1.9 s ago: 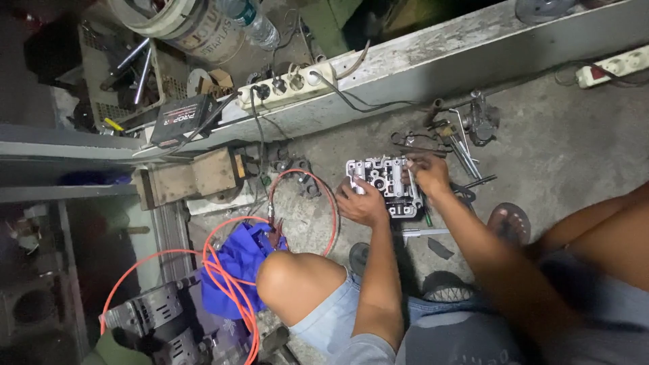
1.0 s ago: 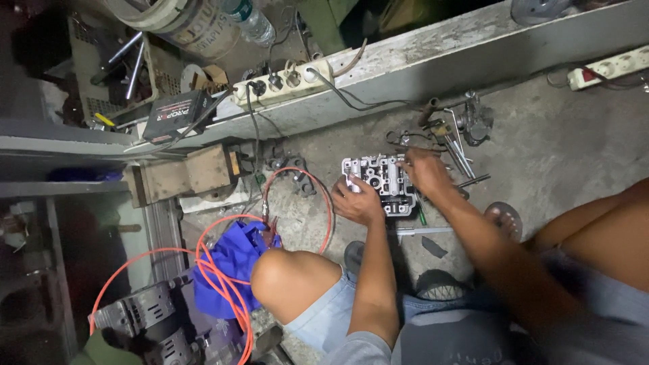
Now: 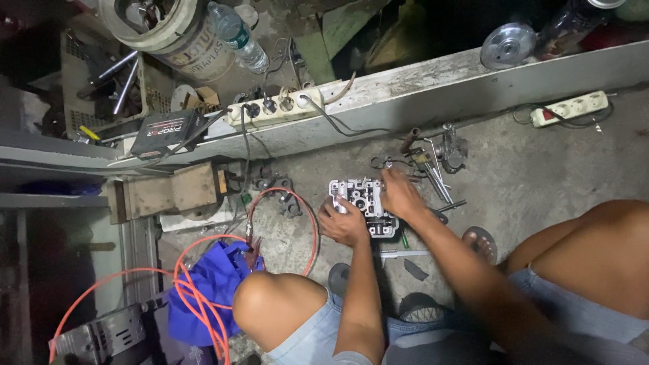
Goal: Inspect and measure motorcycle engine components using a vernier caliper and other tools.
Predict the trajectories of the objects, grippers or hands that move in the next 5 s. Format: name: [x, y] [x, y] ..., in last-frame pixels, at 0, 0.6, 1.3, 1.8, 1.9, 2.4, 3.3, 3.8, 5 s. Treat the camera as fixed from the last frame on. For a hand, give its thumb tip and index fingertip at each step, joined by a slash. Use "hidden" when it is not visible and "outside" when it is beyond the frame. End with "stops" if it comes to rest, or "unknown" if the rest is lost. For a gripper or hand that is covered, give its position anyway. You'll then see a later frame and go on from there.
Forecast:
left hand: [336, 198]/[330, 201] [336, 201]/[331, 206] [334, 196]/[328, 203] [341, 192]/[330, 192] [344, 194]/[331, 192] [349, 200]/[332, 187] [357, 208]/[355, 207] [353, 213]/[357, 207] [358, 213]/[352, 215]
right hand: [382, 196]/[382, 179] [380, 194]/[387, 181] [397, 195]/[401, 190] [369, 195]/[378, 193] [369, 193]/[379, 194] [370, 188]/[387, 191] [385, 215]/[379, 206] [384, 215]/[379, 207] [380, 222]/[372, 211]

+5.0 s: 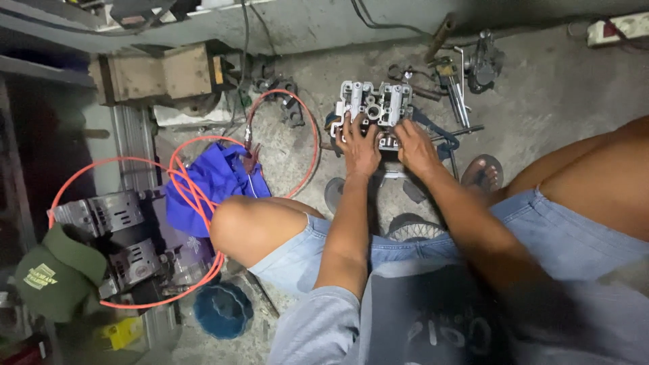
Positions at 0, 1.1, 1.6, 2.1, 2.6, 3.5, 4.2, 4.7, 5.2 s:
aluminium cylinder head: [373, 116] [384, 115] [378, 106] [370, 96] [362, 90] [342, 96] [373, 102] [385, 101] [394, 94]
silver camshaft holder cap: [394, 104] [400, 102] [395, 96] [387, 85] [381, 77] [361, 82] [388, 93] [397, 92] [407, 85]
left hand: [382, 134]/[374, 135] [389, 136]/[382, 136] [391, 135]/[381, 136] [368, 116]/[356, 109] [349, 113]/[339, 102] [353, 111]/[340, 92] [359, 114]/[337, 97] [385, 126]/[331, 101] [375, 125]/[334, 93]
right hand: [403, 147]/[397, 135] [386, 132]/[417, 125] [409, 112]/[415, 119] [399, 67]/[394, 97] [386, 94]/[403, 95] [384, 103]/[403, 109] [405, 114]/[406, 114] [417, 164]/[418, 162] [415, 163]/[427, 153]

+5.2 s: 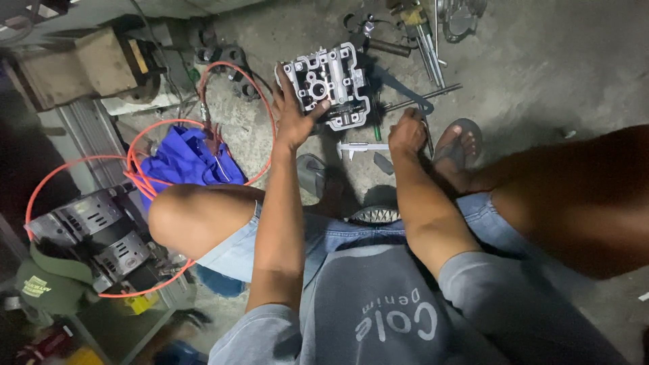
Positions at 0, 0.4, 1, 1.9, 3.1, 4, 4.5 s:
silver camshaft holder cap: [338, 76] [338, 76] [327, 77] [329, 77] [340, 72] [341, 63] [343, 69]
left hand: [331, 102]/[276, 66] [330, 101]/[276, 65] [341, 107]/[321, 99] [336, 98]/[323, 96] [328, 102]/[332, 92] [322, 118]/[330, 85] [320, 121]/[331, 90]
right hand: [394, 127]/[408, 114] [398, 126]/[400, 118] [396, 98]/[399, 96] [369, 86]/[369, 77] [378, 85]/[373, 87] [362, 87]/[364, 96] [370, 96]/[384, 99]

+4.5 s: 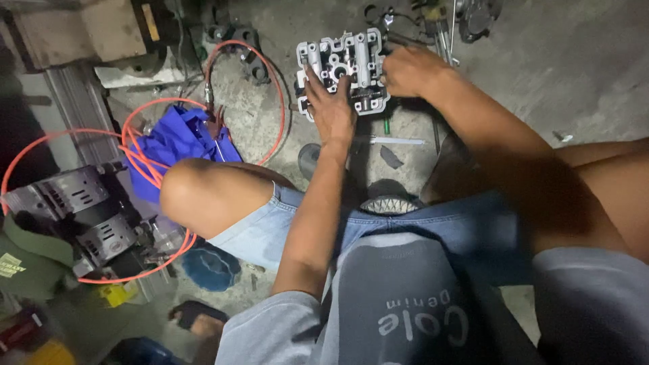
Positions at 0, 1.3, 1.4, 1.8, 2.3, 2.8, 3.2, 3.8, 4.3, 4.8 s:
aluminium cylinder head: [342, 74] [353, 84] stops
silver camshaft holder cap: [363, 60] [373, 72] stops
small open-end wrench: hidden hidden hidden hidden hidden [401, 99] [399, 106] [394, 86] [395, 78] [398, 70]
left hand: [334, 112]/[348, 80] [349, 101]/[355, 87] [343, 102]/[356, 85] [340, 115]/[354, 86] [365, 95]/[358, 87] [354, 99]/[357, 86] [356, 100]/[357, 87] [361, 93]/[360, 85] [361, 94]/[358, 86] [354, 96]/[356, 84]
right hand: [389, 88]/[404, 93] [420, 96]/[427, 96] [422, 91]/[429, 96] [402, 91]/[412, 97] [395, 115]/[405, 115] [403, 104]/[406, 108] [399, 111]/[406, 115] [403, 95]/[411, 94] [397, 97]/[411, 92] [406, 81]/[406, 75]

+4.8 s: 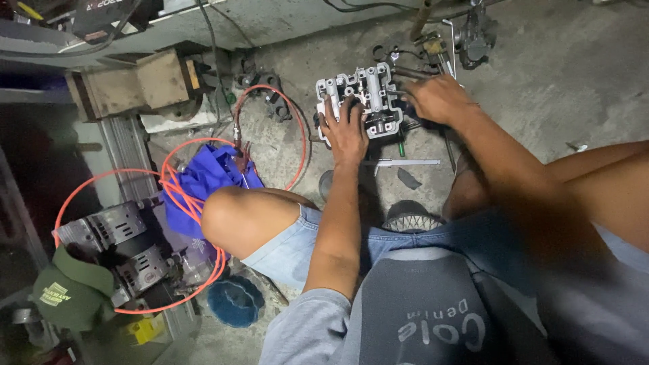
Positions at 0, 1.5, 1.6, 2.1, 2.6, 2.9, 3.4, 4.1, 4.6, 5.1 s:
silver camshaft holder cap: [374, 89] [374, 89] [374, 89] [374, 89] [374, 89] [374, 89] [370, 89] [365, 88] [359, 82] [338, 61]
small open-end wrench: [399, 92] [399, 76] [398, 75] [384, 69] [387, 69] [366, 74] [359, 75] [337, 56] stops
left hand: [360, 118]/[361, 107] [362, 120]/[359, 113] [363, 120]/[359, 113] [364, 120]/[361, 114] [365, 121]/[363, 114] [362, 120]/[365, 112] [366, 119]/[366, 114] [371, 121]/[364, 114] [358, 90]/[321, 77] [357, 93]/[323, 69]
right hand: [408, 101]/[407, 96] [395, 87]/[406, 88] [394, 84]/[403, 88] [371, 70]/[390, 74] [375, 71]/[386, 77] [361, 83]/[370, 66] [374, 91]/[375, 91] [374, 87]/[392, 73] [372, 85]/[387, 91] [346, 63]/[364, 52]

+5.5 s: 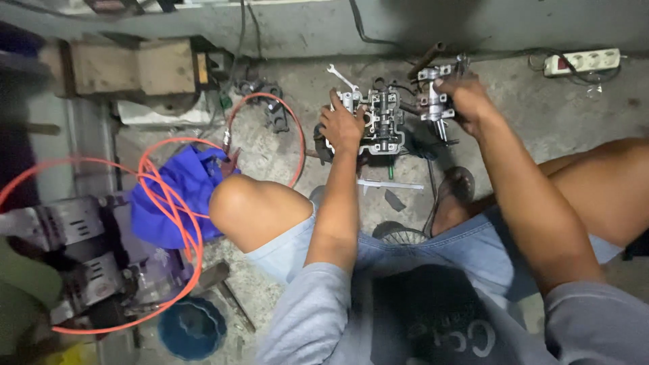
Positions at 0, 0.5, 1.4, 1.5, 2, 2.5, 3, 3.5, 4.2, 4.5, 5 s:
silver camshaft holder cap: [434, 96] [406, 114] [382, 121] [368, 117] [374, 126] [387, 139] [423, 129] [400, 154] [395, 145] [423, 129] [441, 105]
dark blue-grey rag: [408, 146] [408, 146] [417, 154] [411, 152] [437, 135] [368, 103] [417, 94] [399, 137] [391, 130] [416, 111] [438, 93]
left hand: [365, 109]/[332, 92] [356, 81]/[337, 71] [347, 91]/[387, 97] [323, 97]/[373, 104] [320, 107]/[374, 116] [377, 117]/[376, 114] [399, 138]/[415, 122] [382, 151]/[398, 173] [379, 116]/[382, 127] [344, 98]/[363, 102] [348, 94]/[362, 106]
right hand: [432, 81]/[438, 84] [397, 100]/[392, 88] [412, 164]/[414, 158] [414, 171]/[415, 164] [447, 147]/[449, 144] [375, 122]/[377, 117] [415, 72]/[406, 90] [395, 152]/[402, 160] [395, 147]/[393, 145] [427, 129]/[431, 119] [395, 116]/[391, 109]

